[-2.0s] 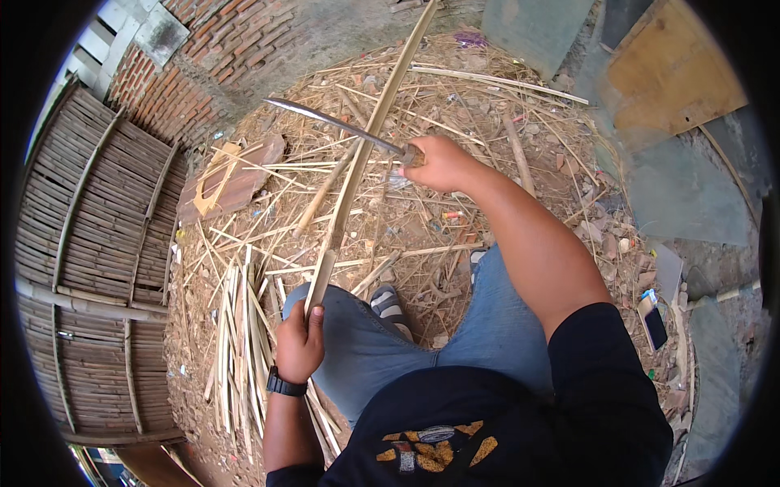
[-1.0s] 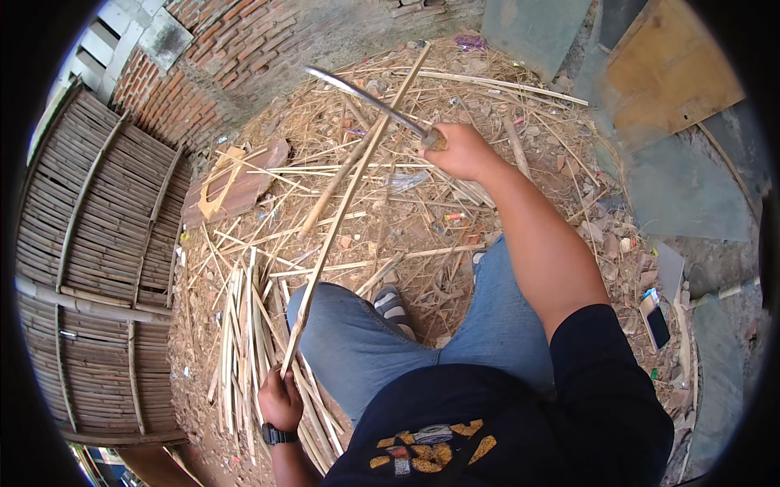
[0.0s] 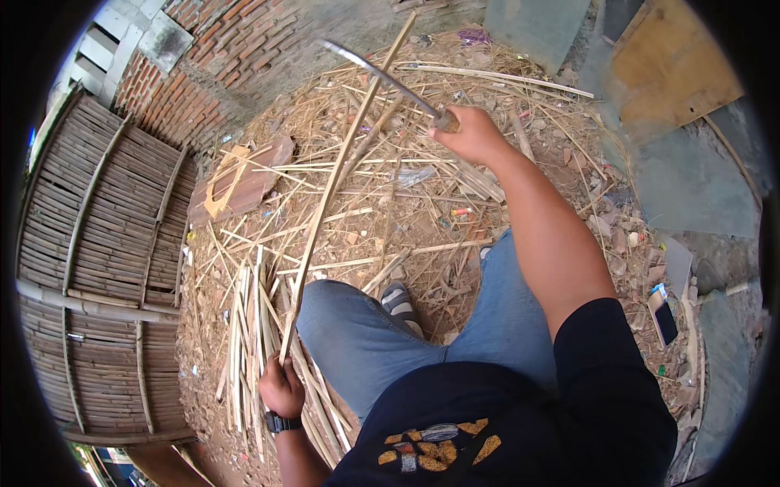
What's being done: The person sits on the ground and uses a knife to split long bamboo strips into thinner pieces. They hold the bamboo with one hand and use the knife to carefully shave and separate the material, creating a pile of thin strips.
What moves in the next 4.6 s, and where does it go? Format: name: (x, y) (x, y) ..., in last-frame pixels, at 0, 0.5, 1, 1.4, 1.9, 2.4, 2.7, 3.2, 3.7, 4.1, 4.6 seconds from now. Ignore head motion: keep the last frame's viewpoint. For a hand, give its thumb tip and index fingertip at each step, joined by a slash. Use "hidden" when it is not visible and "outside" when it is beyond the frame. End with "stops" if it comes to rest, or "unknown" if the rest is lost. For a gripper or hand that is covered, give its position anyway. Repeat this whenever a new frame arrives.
machete with wooden handle: (400, 88) (345, 161) (331, 239) (341, 160) (336, 157) (340, 156) (403, 81) (385, 95) (324, 140) (287, 223) (306, 245)
pale split bamboo strip: (325, 198) (321, 193) (345, 189) (329, 195) (332, 201) (334, 200) (345, 204) (329, 202) (307, 201) (298, 200) (314, 212)
left hand: (285, 359)/(282, 352) (289, 354)/(287, 349) (311, 351)/(314, 352) (313, 352)/(320, 355) (321, 367)/(336, 375) (316, 369)/(328, 377) (307, 375)/(317, 383) (304, 373)/(315, 378) (291, 370)/(302, 376) (272, 370)/(273, 371) (267, 376)/(261, 368)
right hand: (427, 142)/(439, 136) (416, 175)/(419, 162) (400, 204)/(400, 191) (410, 181)/(411, 169) (404, 181)/(410, 170) (408, 180)/(408, 168) (428, 144)/(435, 139) (426, 148)/(433, 138) (380, 174)/(383, 161) (354, 198)/(348, 188) (370, 211)/(372, 196)

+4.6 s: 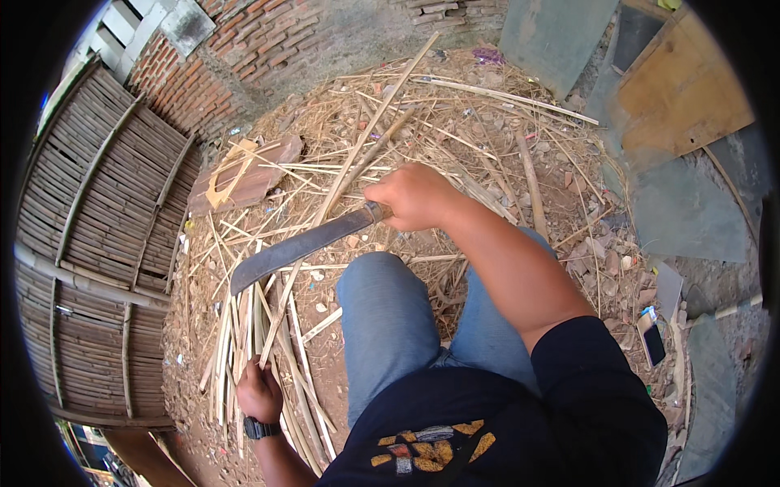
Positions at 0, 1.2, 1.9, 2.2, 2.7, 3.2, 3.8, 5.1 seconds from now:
machete with wooden handle: (317, 237) (512, 113) (532, 122) (522, 115) (492, 117) (505, 116) (499, 116) (445, 86)
pale split bamboo strip: (327, 207) (275, 284) (304, 314) (291, 301) (268, 314) (268, 314) (268, 314) hidden
wide greenish bamboo strip: hidden hidden (257, 341) (257, 341) (257, 341) (263, 340) (259, 337) (337, 78)
left hand: (261, 365)/(256, 356) (286, 397)/(283, 398) (327, 395)/(323, 397) (313, 381)/(306, 382) (285, 384)/(268, 390) (281, 382)/(269, 384) (281, 386)/(277, 395) (386, 91)/(393, 88)
right hand: (384, 211)/(387, 197) (496, 138)/(507, 145) (519, 146)/(530, 154) (512, 141)/(521, 149) (485, 138)/(496, 146) (496, 132)/(508, 144) (489, 128)/(500, 142) (432, 152)/(440, 140)

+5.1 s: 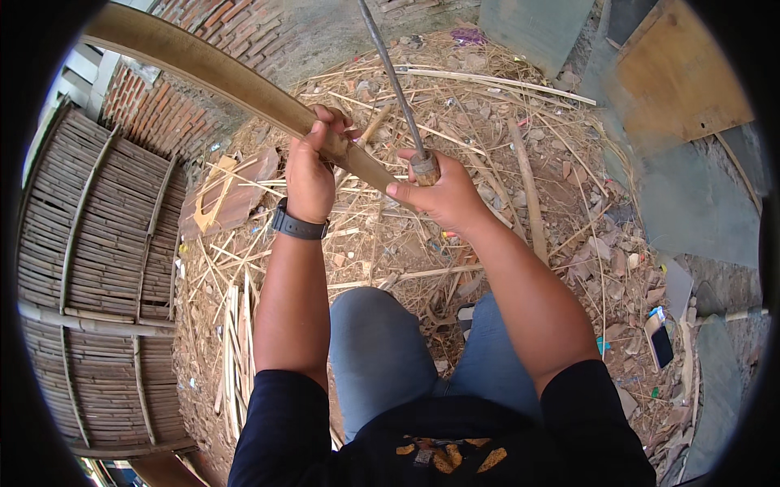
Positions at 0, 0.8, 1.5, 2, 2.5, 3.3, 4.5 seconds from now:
machete with wooden handle: (400, 97) (386, 159) (405, 176) (395, 183) (397, 182) (344, 192) (344, 189)
wide greenish bamboo strip: (274, 107) (255, 182) (259, 206) (249, 221) (258, 218) (257, 227) (256, 229)
left hand: (318, 125)/(329, 118) (88, 169)/(142, 105) (209, 198)/(230, 185) (199, 225)/(221, 219) (202, 209)/(212, 204) (190, 219)/(212, 225) (193, 223)/(211, 228)
right hand: (391, 188)/(403, 165) (422, 231)/(425, 203) (428, 220)/(442, 198) (418, 227)/(434, 207) (416, 226)/(429, 211) (347, 253)/(360, 233) (353, 256)/(364, 242)

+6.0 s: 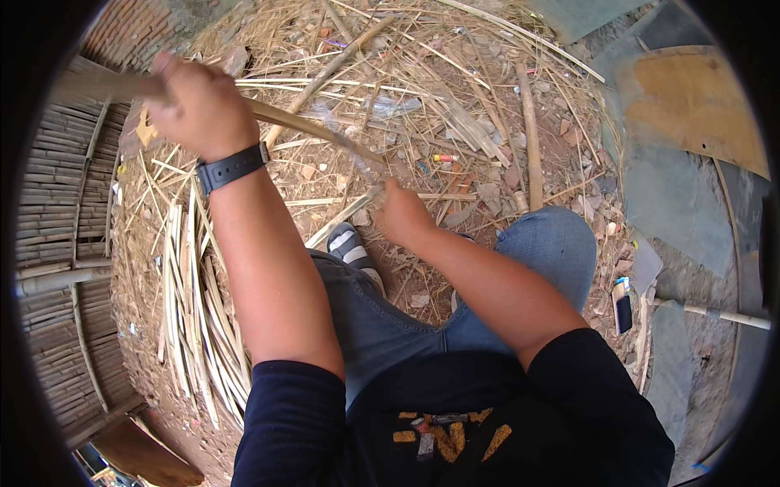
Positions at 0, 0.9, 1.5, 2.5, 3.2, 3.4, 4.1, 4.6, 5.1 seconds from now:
machete with wooden handle: (357, 158) (370, 168) (371, 164) (372, 76) (404, 76) (355, 157) (347, 153) (343, 156) (358, 152)
wide greenish bamboo strip: (244, 106) (238, 110) (247, 99) (234, 116) (236, 111) (239, 112) (226, 119) (231, 121) (244, 110)
left hand: (161, 59)/(185, 72) (117, 107)/(179, 75) (182, 50)/(203, 62) (164, 68)/(185, 89) (170, 62)/(192, 80) (168, 59)/(189, 73) (153, 80)/(166, 89) (148, 84)/(163, 87) (155, 76)/(170, 84)
right hand: (386, 200)/(393, 183) (387, 213)/(395, 195) (387, 206)/(395, 189) (368, 163)/(377, 142) (380, 156)/(391, 142) (371, 207)/(380, 193) (367, 210)/(376, 193) (365, 213)/(375, 199) (363, 205)/(373, 180)

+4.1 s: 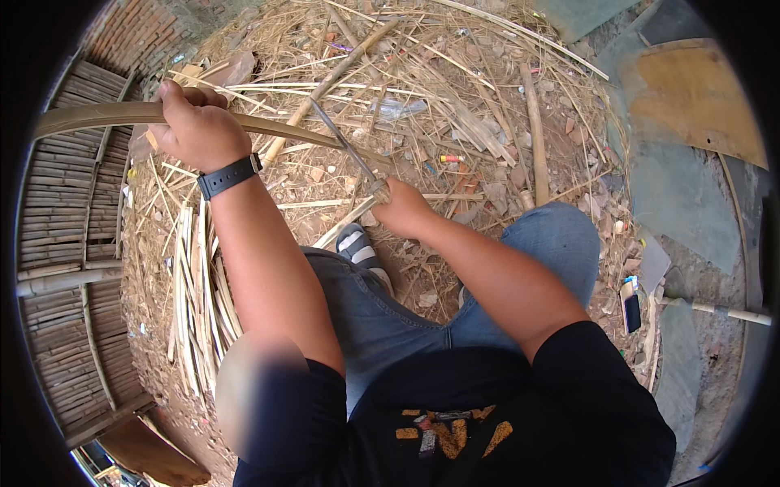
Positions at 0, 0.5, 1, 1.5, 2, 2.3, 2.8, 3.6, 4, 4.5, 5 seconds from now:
machete with wooden handle: (356, 155) (352, 158) (366, 153) (352, 94) (354, 147) (369, 70) (347, 132) (379, 83) (354, 159) (372, 172) (409, 60)
wide greenish bamboo strip: (238, 122) (242, 124) (255, 114) (240, 126) (236, 123) (240, 126) (233, 128) stops
left hand: (167, 85)/(180, 94) (162, 88)/(177, 91) (169, 81)/(183, 89) (162, 91)/(178, 98) (163, 90)/(178, 102) (160, 91)/(178, 102) (159, 97)/(174, 104) (157, 97)/(172, 105) (155, 99)/(169, 106) (160, 94)/(175, 101) (164, 91)/(178, 99)
right hand: (376, 210)/(384, 193) (374, 213)/(383, 199) (371, 204)/(381, 180) (372, 171)/(384, 156) (377, 196)/(390, 172) (375, 149)/(385, 131) (368, 193)/(378, 177) (374, 162)/(386, 145) (371, 214)/(379, 201) (388, 213)/(396, 200) (387, 142)/(399, 127)

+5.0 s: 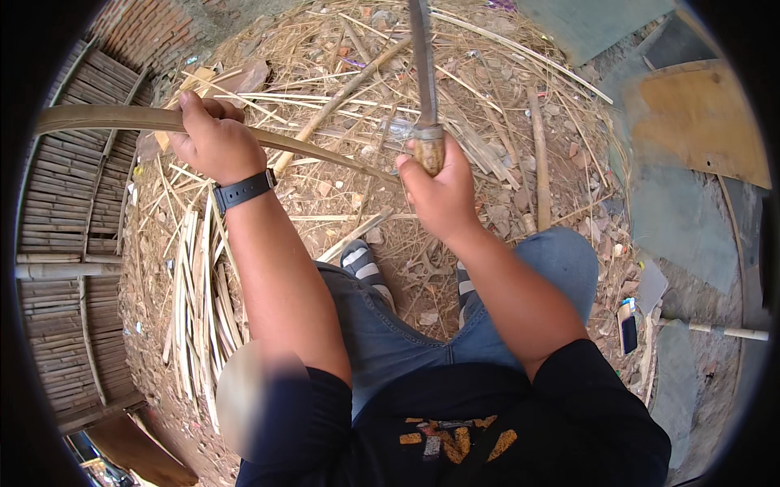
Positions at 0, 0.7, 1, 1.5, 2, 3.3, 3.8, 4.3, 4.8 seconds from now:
machete with wooden handle: (425, 83) (375, 141) (442, 72) (385, 181) (377, 179) (370, 179) (395, 97) (376, 147) (372, 179)
wide greenish bamboo strip: (250, 135) (250, 132) (252, 132) (254, 122) (259, 131) (261, 130) (258, 132) (263, 126) (255, 134)
left hand: (185, 93)/(199, 103) (187, 91)/(201, 99) (188, 89)/(202, 97) (202, 79)/(220, 88) (193, 83)/(211, 92) (192, 86)/(213, 101) (195, 84)/(221, 106) (200, 80)/(223, 100) (187, 89)/(204, 103)
right hand: (401, 162)/(412, 149) (379, 205)/(389, 193) (412, 144)/(422, 137) (391, 224)/(397, 215) (392, 228)/(397, 215) (387, 223)/(394, 207) (389, 183)/(397, 163) (384, 208)/(391, 198) (382, 233)/(390, 220)

